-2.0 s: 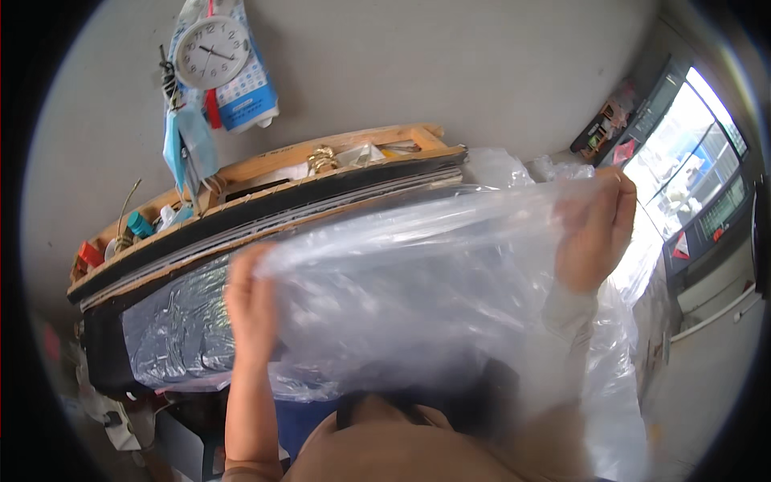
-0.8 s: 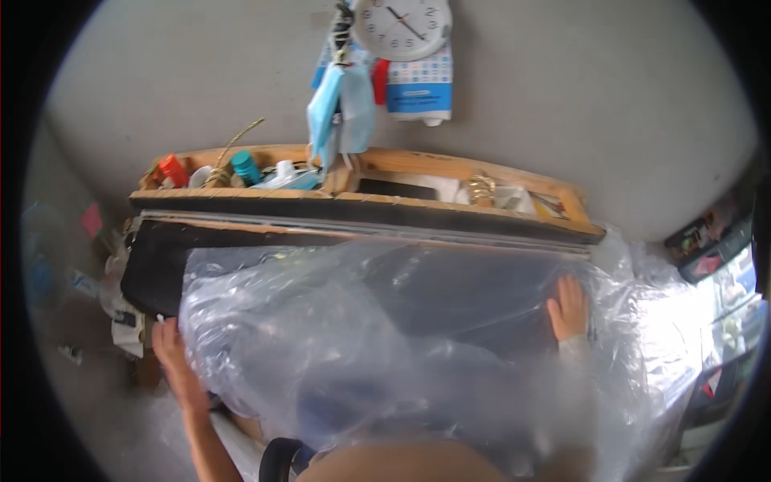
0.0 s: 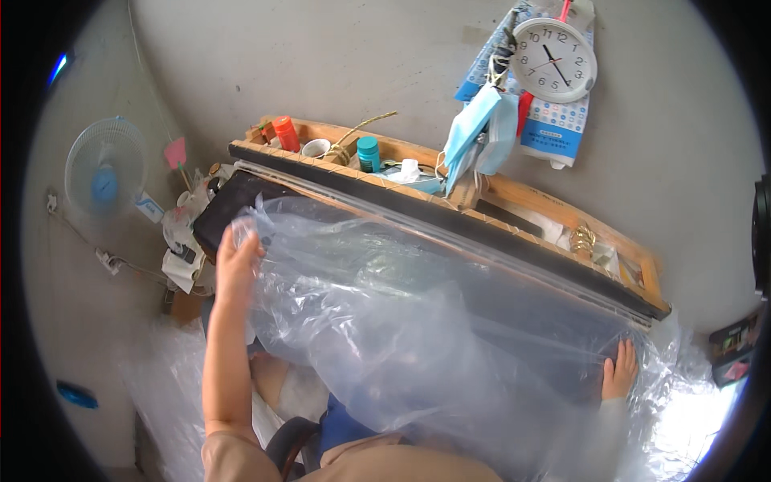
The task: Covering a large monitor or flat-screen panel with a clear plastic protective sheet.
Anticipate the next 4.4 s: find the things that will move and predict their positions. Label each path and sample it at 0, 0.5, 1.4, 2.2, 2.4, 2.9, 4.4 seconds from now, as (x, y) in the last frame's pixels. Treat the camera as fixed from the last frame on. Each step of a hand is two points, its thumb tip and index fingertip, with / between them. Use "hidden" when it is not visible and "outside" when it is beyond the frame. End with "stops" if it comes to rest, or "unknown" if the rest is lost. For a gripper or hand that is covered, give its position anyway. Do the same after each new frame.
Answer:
large clear plastic sheet: (428, 337) (437, 342) (447, 350) (531, 399) (529, 399) (512, 395) (505, 349)
left hand: (255, 241)/(255, 237) (301, 301)/(294, 276) (299, 247)/(293, 231) (213, 220)/(212, 221) unknown
right hand: (609, 362)/(622, 342) (612, 364)/(625, 344) (618, 357)/(634, 348) (588, 375)/(610, 362) (600, 364)/(620, 349) (601, 336)/(607, 328) (611, 327)/(624, 314)

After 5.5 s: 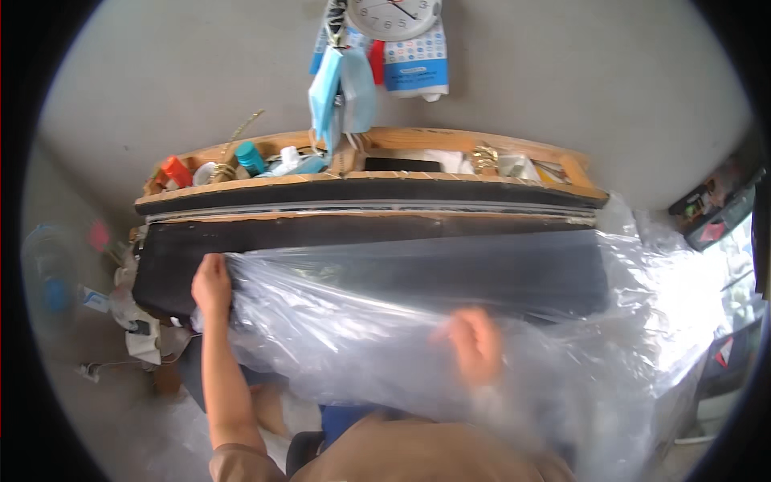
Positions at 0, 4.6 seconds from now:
large clear plastic sheet: (428, 331) (491, 341)
right hand: (446, 330)/(447, 318) (586, 259)/(594, 247)

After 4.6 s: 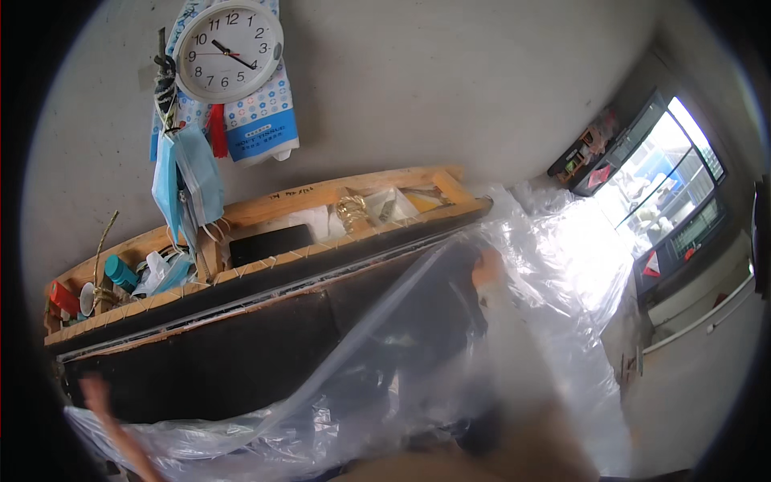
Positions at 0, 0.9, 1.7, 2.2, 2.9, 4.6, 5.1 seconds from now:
large clear plastic sheet: (416, 368) (481, 371) (335, 398) (375, 407) (411, 367) (353, 389) (425, 376)
right hand: (479, 262)/(484, 248) (456, 331)/(456, 310) (268, 457)/(253, 447) (472, 429)/(452, 406) (479, 347)/(475, 350) (490, 232)/(487, 228) (469, 287)/(470, 284)

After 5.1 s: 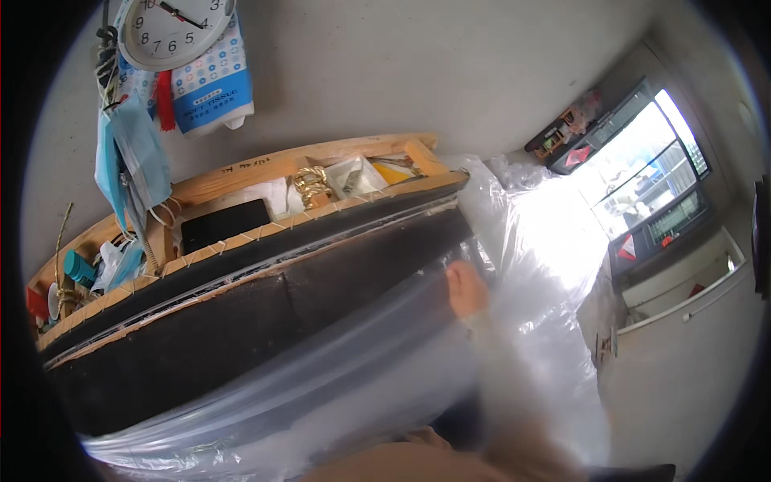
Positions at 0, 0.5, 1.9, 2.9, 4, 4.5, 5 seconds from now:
large clear plastic sheet: (404, 368) (297, 395) (371, 348) (458, 332) (303, 352) (382, 349) (503, 371)
right hand: (451, 271)/(453, 267) (487, 208)/(492, 195) (444, 241)/(450, 225) (448, 314)/(449, 298) (489, 282)/(497, 262) (502, 327)/(510, 317) (573, 278)/(576, 258)

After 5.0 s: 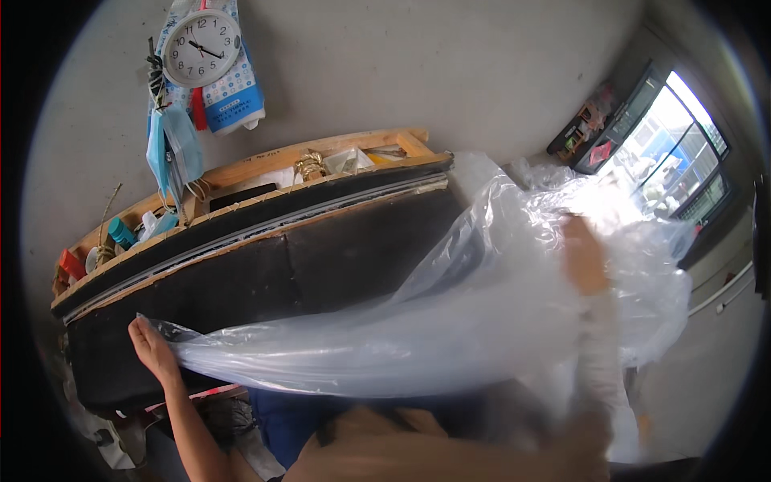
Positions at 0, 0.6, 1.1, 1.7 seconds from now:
large clear plastic sheet: (464, 325) (367, 336) (300, 335) (215, 366)
left hand: (135, 329)/(139, 329) (92, 377)/(90, 375) (95, 357)/(93, 353) (87, 355)/(96, 367)
right hand: (555, 243)/(555, 222) (439, 231)/(446, 220) (449, 222)/(461, 211) (197, 393)/(185, 371)

